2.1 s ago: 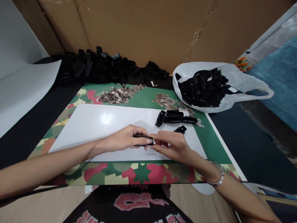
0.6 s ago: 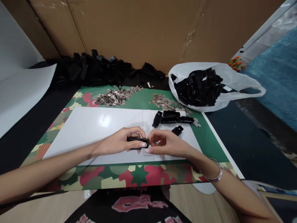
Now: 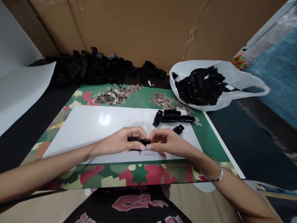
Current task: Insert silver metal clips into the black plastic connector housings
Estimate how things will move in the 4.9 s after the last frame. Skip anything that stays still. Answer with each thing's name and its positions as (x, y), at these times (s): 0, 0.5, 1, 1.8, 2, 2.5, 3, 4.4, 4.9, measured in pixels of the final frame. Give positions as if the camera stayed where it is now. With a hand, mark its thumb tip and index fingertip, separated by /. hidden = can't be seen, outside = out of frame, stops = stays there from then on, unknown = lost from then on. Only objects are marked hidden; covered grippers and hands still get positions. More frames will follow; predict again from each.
black plastic connector housing: (158, 118) (158, 118) (158, 118) (158, 118) (158, 118) (158, 118) (158, 118) (155, 114) (144, 121)
left hand: (147, 145)/(145, 141) (148, 145)/(146, 143) (146, 147)/(147, 145) (147, 144)/(145, 142) (147, 143)/(145, 139) (138, 119)/(141, 120) (135, 121)/(138, 125) (161, 116)/(152, 116) (148, 127)/(145, 121)
right hand: (148, 150)/(153, 147) (150, 157)/(153, 149) (149, 158)/(153, 151) (148, 149)/(152, 146) (148, 150)/(152, 146) (208, 89)/(212, 92) (189, 78)/(191, 80) (165, 101)/(169, 101) (167, 103)/(174, 104)

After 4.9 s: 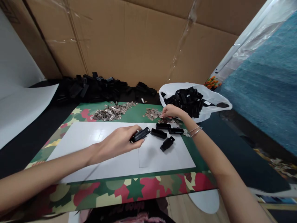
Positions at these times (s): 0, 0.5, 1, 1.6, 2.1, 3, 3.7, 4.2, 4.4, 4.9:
black plastic connector housing: (140, 135) (138, 141) (138, 141) (138, 139) (136, 137) (136, 137) (133, 139) (136, 147) (138, 152) (140, 155)
small silver metal clip: hidden hidden hidden hidden (149, 137) (152, 130) (144, 139) (148, 142) (145, 146) hidden
left hand: (143, 140)/(140, 135) (140, 145)/(140, 139) (140, 145)/(141, 139) (139, 144)/(139, 139) (139, 141)/(141, 135) (142, 139)/(139, 143) (142, 141)/(136, 148) (142, 148)/(141, 146) (141, 152)/(140, 147) (143, 155)/(137, 151)
right hand: (160, 118)/(166, 118) (158, 119)/(165, 118) (159, 119)/(162, 117) (161, 113)/(162, 116) (152, 137)/(151, 140) (159, 142)/(148, 137) (158, 143)/(145, 142) (147, 143)/(150, 147) (145, 149)/(150, 153) (145, 149)/(150, 154)

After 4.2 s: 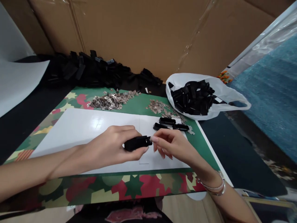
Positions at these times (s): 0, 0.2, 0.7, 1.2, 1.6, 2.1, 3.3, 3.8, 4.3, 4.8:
black plastic connector housing: (137, 143) (139, 148) (140, 150) (140, 146) (140, 146) (142, 140) (139, 145) (140, 145) (140, 145) (141, 148)
left hand: (145, 146)/(143, 143) (144, 151)/(142, 143) (145, 154)/(138, 147) (144, 151)/(139, 142) (145, 151)/(139, 141) (146, 145)/(147, 138) (150, 149)/(148, 151) (152, 149)/(149, 151) (153, 151)/(149, 151) (153, 153)/(148, 152)
right hand: (151, 140)/(153, 144) (148, 146)/(153, 150) (148, 146)/(152, 152) (150, 141)/(154, 151) (149, 141)/(153, 150) (150, 149)/(147, 135) (146, 154)/(144, 147) (147, 154)/(145, 147) (147, 154)/(145, 148) (150, 171)/(148, 150)

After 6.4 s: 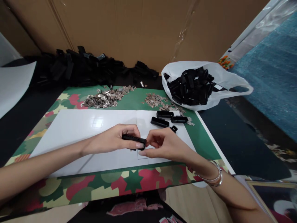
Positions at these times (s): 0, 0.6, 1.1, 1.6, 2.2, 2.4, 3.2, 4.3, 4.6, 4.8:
black plastic connector housing: (135, 141) (135, 142) (135, 140) (134, 143) (122, 129) (105, 146) hidden (112, 149) (111, 153) (108, 148)
small silver metal clip: hidden hidden hidden hidden hidden hidden (120, 104) (124, 140) (124, 138) (120, 141)
left hand: (144, 146)/(138, 144) (141, 146)/(137, 144) (142, 145)/(139, 141) (142, 148)/(140, 143) (127, 137)/(130, 134) (103, 145)/(115, 136) unknown
right hand: (140, 155)/(150, 151) (145, 150)/(152, 148) (145, 147)/(150, 145) (144, 151)/(154, 151) (142, 132)/(139, 124) (130, 106)/(127, 105) (121, 104)/(124, 104) (127, 143)/(126, 132) (124, 148)/(125, 136) (125, 152)/(122, 138)

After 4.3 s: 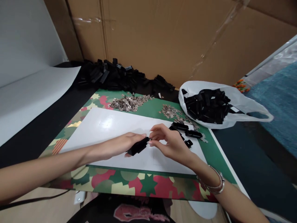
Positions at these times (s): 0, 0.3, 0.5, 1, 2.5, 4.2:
left hand: (147, 133)/(141, 149) (149, 135)/(144, 152) (148, 133)/(145, 149) (149, 146)/(150, 154) (145, 147)/(147, 135) (144, 148)/(148, 133)
right hand: (150, 143)/(152, 133) (148, 147)/(149, 137) (149, 151)/(147, 138) (146, 154)/(144, 146) (148, 159)/(149, 151) (147, 153)/(148, 148)

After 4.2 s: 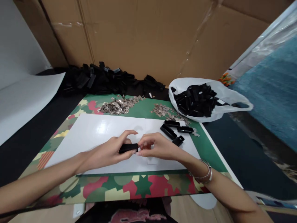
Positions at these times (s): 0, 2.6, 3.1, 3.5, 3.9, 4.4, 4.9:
black plastic connector housing: (168, 132) (168, 132) (168, 132) (168, 132) (171, 133) (157, 131) (142, 138)

